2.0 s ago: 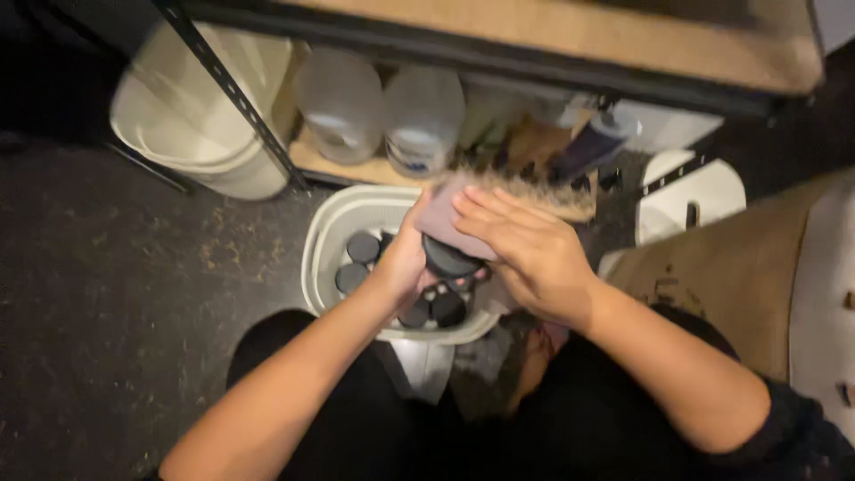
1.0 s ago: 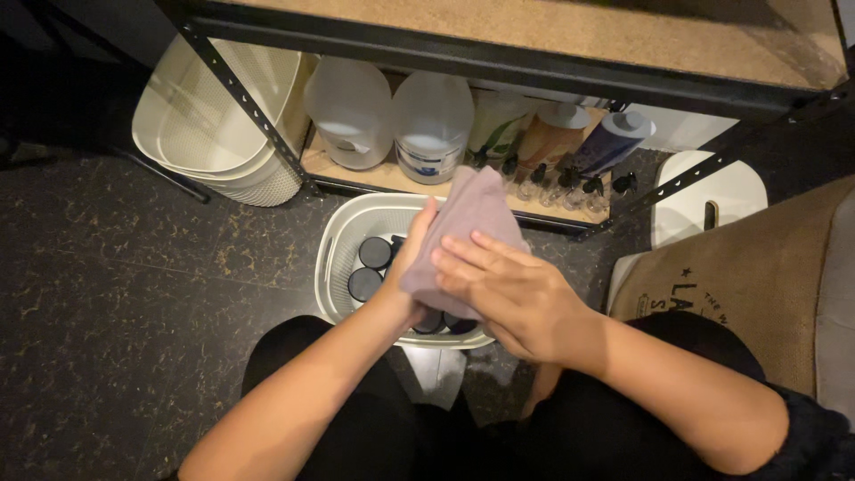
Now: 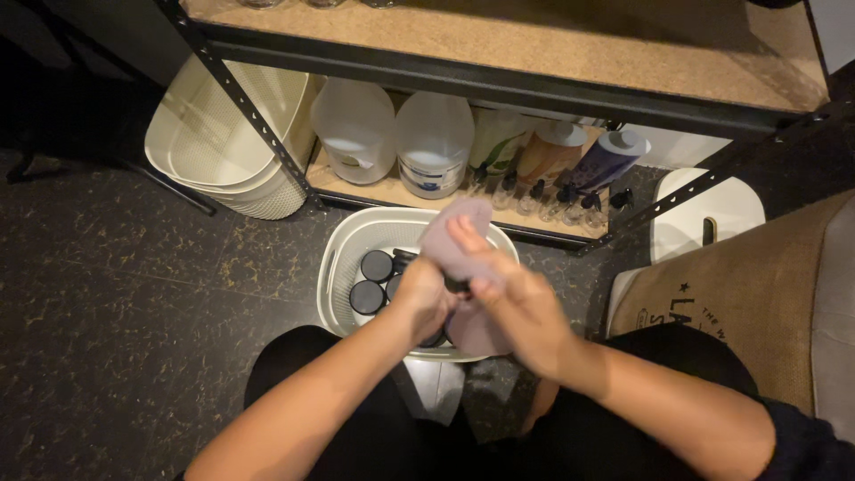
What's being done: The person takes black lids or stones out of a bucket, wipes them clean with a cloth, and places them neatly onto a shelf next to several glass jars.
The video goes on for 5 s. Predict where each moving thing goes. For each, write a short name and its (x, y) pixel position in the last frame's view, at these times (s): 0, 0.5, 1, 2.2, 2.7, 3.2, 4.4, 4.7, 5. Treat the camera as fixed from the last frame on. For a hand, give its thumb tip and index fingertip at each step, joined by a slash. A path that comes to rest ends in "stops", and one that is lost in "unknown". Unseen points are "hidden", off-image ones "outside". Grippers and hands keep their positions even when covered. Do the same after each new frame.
mauve cloth: (457, 247) (467, 243) (465, 241) (459, 270) (455, 251) (466, 247) (464, 267) (502, 256) (460, 230)
round black stone: (456, 281) (405, 241) hidden (431, 259) (423, 252) hidden (428, 253) (462, 260) (461, 258)
left hand: (440, 223)/(460, 232) (403, 204)/(446, 224) (439, 220)/(459, 238) (426, 226)/(443, 241) (428, 229)/(440, 232) (438, 238)/(458, 254) (403, 219)/(444, 235) (471, 246)/(480, 246) (476, 289)/(475, 263)
right hand: (469, 275)/(448, 253) (457, 327)/(431, 311) (465, 305)/(434, 287) (492, 295)/(457, 286) (470, 329)/(432, 319) (471, 319)/(440, 303) (495, 303)/(465, 290) (494, 240)/(480, 238) (475, 289)/(439, 267)

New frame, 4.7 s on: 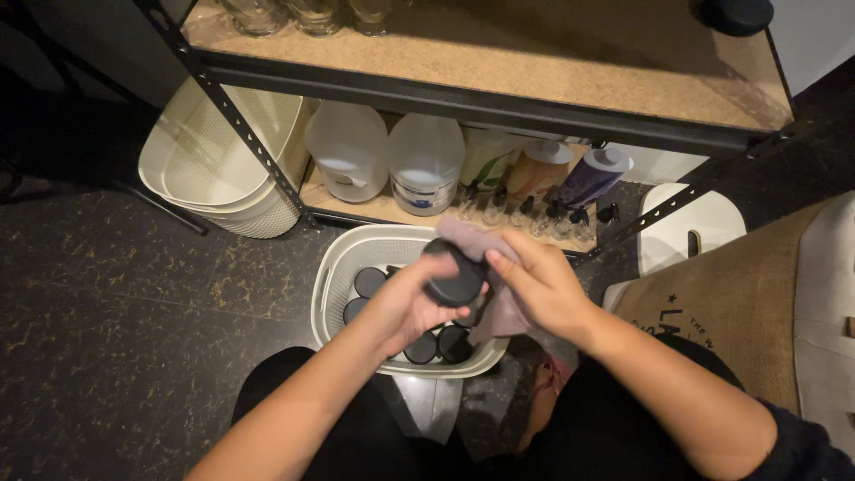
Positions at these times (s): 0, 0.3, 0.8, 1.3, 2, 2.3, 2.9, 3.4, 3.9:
mauve cloth: (492, 267) (450, 243) (481, 279) (455, 251) (458, 246) (476, 274) (456, 241) (482, 278) (474, 271)
round black stone: (453, 273) (452, 270) (450, 267) (447, 266) (443, 264) (441, 264) (447, 257) (452, 252) (439, 258)
left hand: (462, 258)/(470, 258) (468, 301)/(466, 275) (468, 274)/(461, 248) (436, 279)/(444, 258) (447, 270)/(440, 255) (464, 270)/(443, 255) (446, 270)/(438, 260) (466, 263)/(449, 240) (456, 266)/(443, 240)
right hand: (483, 251)/(470, 250) (466, 299)/(431, 279) (494, 251)/(466, 229) (477, 307)/(438, 275) (478, 292)/(451, 254) (490, 261)/(480, 239) (467, 284)/(443, 255) (495, 234)/(476, 208) (489, 254)/(481, 231)

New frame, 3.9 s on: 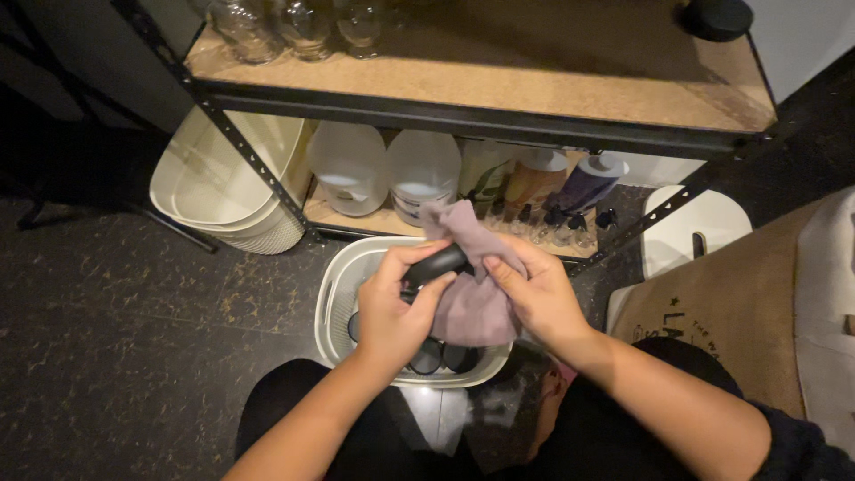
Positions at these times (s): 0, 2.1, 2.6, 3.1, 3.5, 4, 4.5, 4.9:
mauve cloth: (472, 278) hidden hidden hidden (525, 279) (531, 273) (520, 263) (516, 263)
round black stone: (436, 266) (703, 29) (693, 5) (688, 1) (673, 7) (653, 15) stops
left hand: (453, 274)/(438, 248) (680, 60)/(684, 27) (676, 55)/outside (678, 41)/outside (665, 43)/outside (564, 176)/(580, 166) (446, 278)/(448, 271) (481, 339)/(471, 303)

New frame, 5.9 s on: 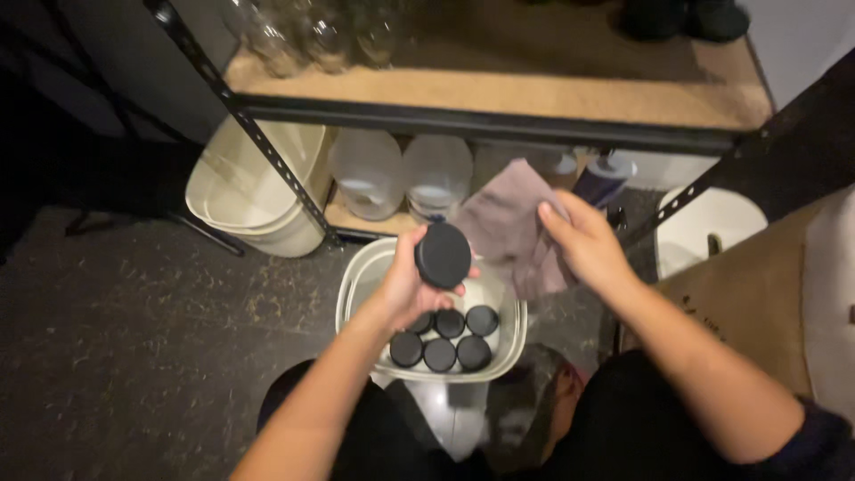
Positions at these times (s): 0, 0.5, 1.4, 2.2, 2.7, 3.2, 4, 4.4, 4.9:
mauve cloth: (514, 227) (443, 239) (387, 238) (394, 244) (418, 242) (407, 247) (478, 228) (429, 277) (413, 251)
round black stone: (442, 255) (415, 243) (370, 223) (371, 235) (380, 246) (389, 257) (400, 241) (406, 234) (397, 225)
left hand: (424, 222)/(469, 250) (417, 229)/(456, 240) (342, 210)/(392, 214) (370, 230)/(404, 232) (393, 240)/(419, 227) (372, 230)/(401, 221) (440, 212)/(464, 208) (382, 205)/(405, 204) (365, 215)/(392, 211)
right hand: (542, 211)/(533, 204) (443, 300)/(417, 263) (387, 297)/(358, 269) (392, 301)/(372, 275) (409, 285)/(391, 252) (414, 275)/(396, 245) (447, 258)/(436, 233) (441, 271)/(427, 247) (410, 285)/(393, 265)

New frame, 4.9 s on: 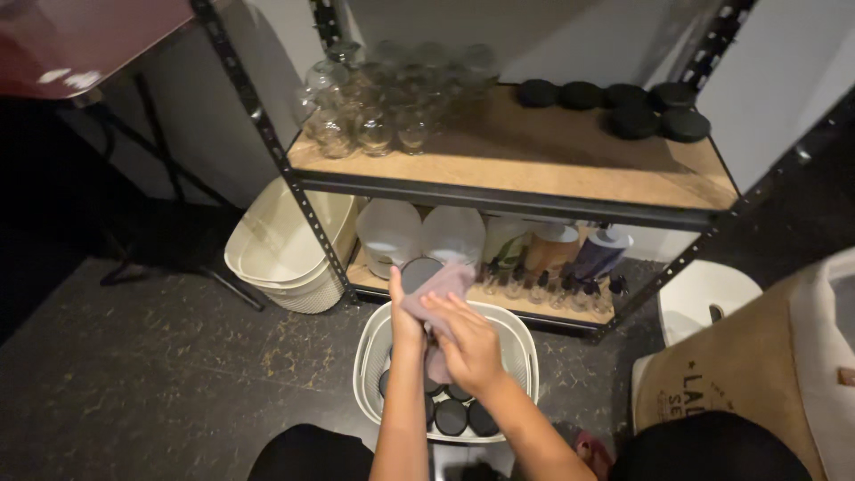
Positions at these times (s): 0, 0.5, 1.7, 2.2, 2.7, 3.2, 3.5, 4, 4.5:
mauve cloth: (441, 297) (483, 299) (472, 289) (472, 289) (445, 299) (479, 295) (464, 297) stops
round black stone: (422, 278) (461, 290) (446, 272) (439, 292) (430, 282) (458, 308) (451, 301) (437, 289) (453, 290)
left hand: (393, 270)/(415, 267) (438, 266)/(459, 279) (429, 268)/(457, 270) (418, 265)/(457, 259) (409, 267)/(448, 257) (448, 274)/(469, 279) (438, 273)/(454, 285) (414, 261)/(451, 258) (432, 267)/(460, 280)
right hand: (438, 327)/(423, 309) (497, 284)/(488, 271) (453, 323)/(433, 295) (467, 303)/(458, 285) (440, 332)/(419, 314) (473, 303)/(466, 282) (445, 321)/(430, 298) (459, 313)/(448, 296) (446, 323)/(431, 302)

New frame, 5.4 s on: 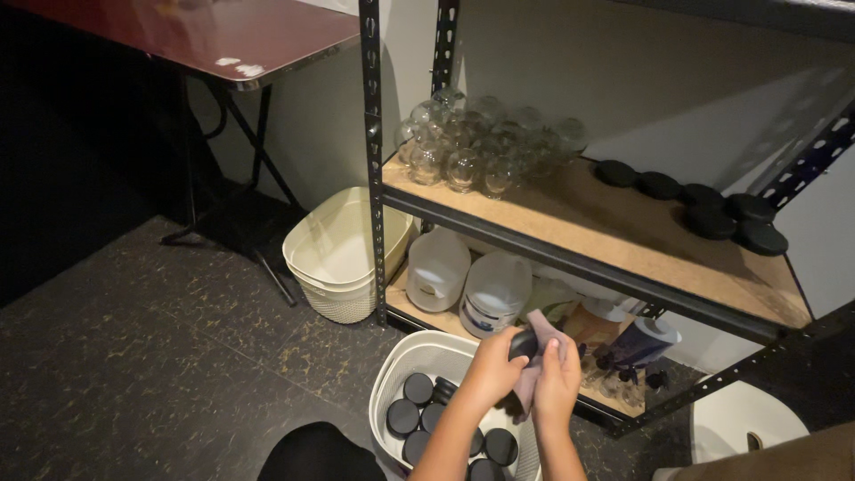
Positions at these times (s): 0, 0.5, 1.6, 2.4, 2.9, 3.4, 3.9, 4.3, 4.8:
mauve cloth: (536, 358) (546, 345) (555, 350) (571, 325) (558, 356) (565, 331) (544, 370) (625, 354) (595, 401)
round black stone: (522, 345) (533, 330) (544, 339) (524, 340) (528, 332) (519, 335) (538, 337) (571, 310) (669, 231)
left hand: (525, 359)/(525, 334) (531, 345)/(538, 323) (543, 349)/(543, 332) (524, 352)/(532, 332) (531, 343)/(524, 323) (531, 345)/(525, 331) (545, 344)/(532, 324) (567, 310)/(560, 289) (646, 237)/(664, 230)
right hand: (553, 342)/(544, 329) (560, 341)/(551, 331) (572, 344)/(565, 322) (564, 351)/(554, 322) (583, 342)/(574, 315) (573, 342)/(563, 317) (570, 346)/(561, 335) (644, 331)/(633, 317) (609, 392)/(623, 400)

